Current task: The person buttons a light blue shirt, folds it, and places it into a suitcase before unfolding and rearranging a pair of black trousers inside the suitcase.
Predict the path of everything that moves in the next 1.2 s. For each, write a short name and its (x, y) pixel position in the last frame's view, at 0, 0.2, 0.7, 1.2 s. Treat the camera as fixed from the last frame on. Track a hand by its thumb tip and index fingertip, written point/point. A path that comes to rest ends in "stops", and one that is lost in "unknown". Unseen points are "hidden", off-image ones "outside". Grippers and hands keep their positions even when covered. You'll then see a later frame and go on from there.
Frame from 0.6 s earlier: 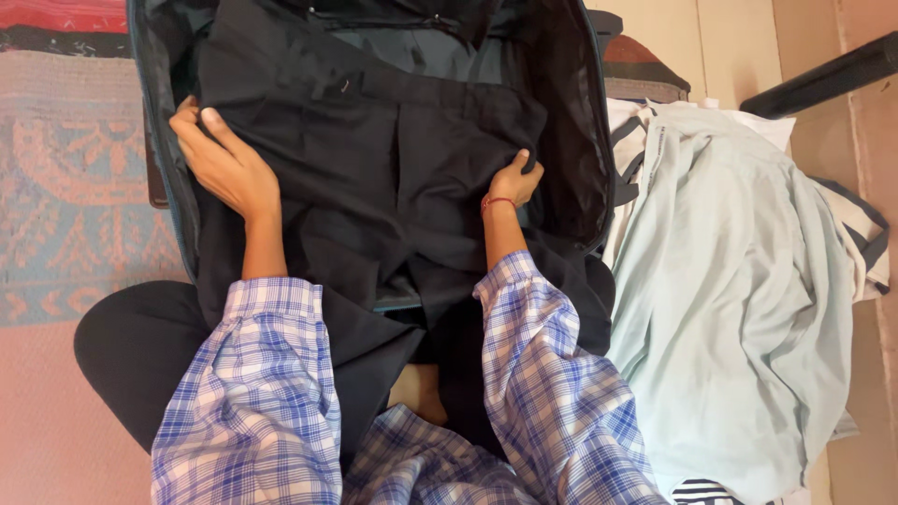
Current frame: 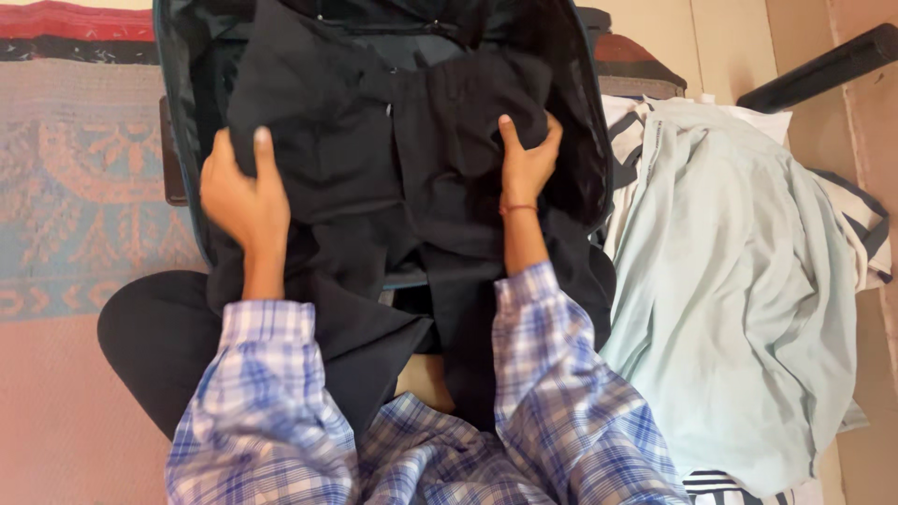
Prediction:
black trousers: (393, 189) (402, 223) (406, 261) (414, 297)
left hand: (260, 137)/(232, 131) (251, 234)/(218, 223) (358, 346)/(288, 303) (410, 429)/(372, 380)
right hand: (508, 119)/(539, 114) (542, 161)/(572, 149) (539, 260)/(557, 248) (505, 362)/(516, 327)

